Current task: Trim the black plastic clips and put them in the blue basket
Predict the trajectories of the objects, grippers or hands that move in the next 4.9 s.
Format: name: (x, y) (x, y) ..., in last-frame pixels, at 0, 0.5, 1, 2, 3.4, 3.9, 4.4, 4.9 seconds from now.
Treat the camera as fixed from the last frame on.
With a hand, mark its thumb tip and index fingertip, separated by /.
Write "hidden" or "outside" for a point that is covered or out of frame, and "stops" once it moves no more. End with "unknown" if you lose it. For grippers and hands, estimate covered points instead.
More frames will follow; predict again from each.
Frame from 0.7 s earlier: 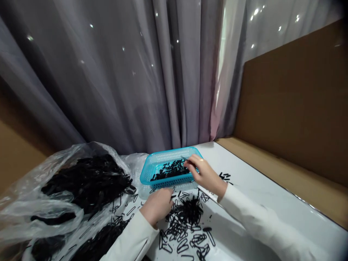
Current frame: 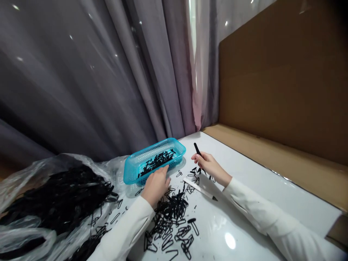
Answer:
blue plastic basket: (155, 162) (154, 159) (152, 171) (153, 172) (152, 178) stops
black tweezers: (198, 154) (205, 149) (203, 153) (188, 173) (186, 218) (187, 226) (188, 232) hidden
left hand: (168, 178)/(168, 168) (153, 173)/(151, 169) (147, 191)/(146, 186) (160, 197)/(161, 199) (155, 236)/(156, 249) (156, 238)/(158, 251) (158, 237)/(159, 253) (155, 233)/(156, 246)
right hand: (194, 154)/(192, 159) (201, 150)/(199, 155) (198, 154)/(198, 159) (184, 177)/(184, 184) (175, 232)/(171, 221) (174, 238)/(169, 226) (172, 240)/(171, 237) unknown

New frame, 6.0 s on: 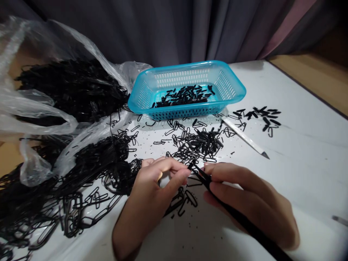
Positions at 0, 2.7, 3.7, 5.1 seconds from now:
black tweezers: (239, 216) (218, 203) (210, 196) (210, 196)
left hand: (185, 169)/(187, 182) (178, 170)/(177, 177) stops
right hand: (211, 182)/(207, 196) (225, 196)/(198, 214) (223, 200)/(213, 233) (214, 217)/(219, 237)

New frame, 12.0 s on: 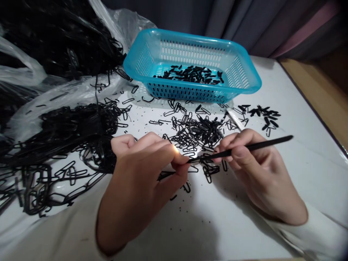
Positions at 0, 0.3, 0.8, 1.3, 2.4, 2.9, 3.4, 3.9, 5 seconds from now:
black tweezers: (241, 149) (228, 149) (219, 151) (273, 155) (269, 183) (248, 208) (252, 212) (251, 211) (247, 172)
black plastic clip: (192, 160) (192, 162) (192, 161) (190, 153) (192, 151) (191, 153) (192, 150) (192, 150) (194, 155)
left hand: (179, 160)/(181, 169) (178, 161)/(181, 171) (180, 162)/(182, 171) (178, 153)/(176, 163) (183, 156)/(181, 166) (183, 158)/(182, 169) (184, 152)/(184, 161) (186, 153)/(184, 163) (183, 156)/(181, 163)
right hand: (232, 146)/(232, 153) (227, 141)/(227, 151) (218, 145)/(220, 157) (250, 153)/(253, 150) (235, 175)/(247, 170) (217, 183)/(215, 184) (222, 188)/(220, 189) (225, 187)/(223, 190) (215, 166)/(207, 157)

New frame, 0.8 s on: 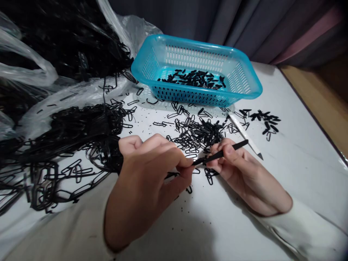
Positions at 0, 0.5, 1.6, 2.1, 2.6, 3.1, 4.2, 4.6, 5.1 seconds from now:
black tweezers: (221, 154) (273, 158) (269, 185) (249, 207) (253, 212) (252, 211) (249, 174) (241, 164) (247, 163)
black plastic clip: (196, 162) (194, 154) (195, 153) (195, 154) (195, 152) (195, 152) (197, 156) (208, 169) (210, 167)
left hand: (184, 163)/(186, 171) (182, 154)/(180, 164) (187, 157)/(185, 167) (187, 160)/(185, 170) (188, 154)/(187, 162) (190, 155)/(187, 164) (187, 157)/(185, 164) (202, 167)/(202, 184) (201, 162)/(200, 182)
right hand: (221, 148)/(223, 159) (252, 156)/(255, 154) (237, 177)/(249, 172) (220, 184)/(218, 184) (225, 189)/(223, 189) (227, 188)/(226, 190) (218, 168)/(211, 159) (213, 163)/(213, 171) (216, 163)/(213, 169)

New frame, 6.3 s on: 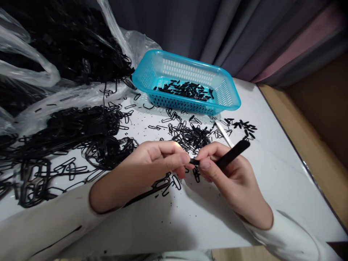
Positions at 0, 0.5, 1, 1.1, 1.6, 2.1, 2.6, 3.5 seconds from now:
black tweezers: (226, 159) (264, 83) (237, 116) (232, 122) (207, 152) (209, 154) (209, 153) (212, 153)
black plastic clip: (195, 162) (230, 82) hidden hidden hidden hidden hidden hidden
black plastic clip: hidden hidden hidden (202, 134) (187, 155) (189, 162) (188, 159) (190, 159)
left hand: (191, 155)/(182, 176) (176, 137)/(160, 159) (168, 126)/(179, 128) (175, 132)/(181, 129) (185, 157)/(190, 152) (189, 158)/(186, 163) (175, 140)/(170, 160) (176, 139)/(175, 162)
right hand: (198, 158)/(196, 165) (237, 82)/(234, 88) (207, 136)/(199, 135) (207, 135)/(201, 135) (190, 157)/(188, 162) (189, 159)/(189, 166) (190, 160)/(189, 164) (190, 161)/(193, 163)

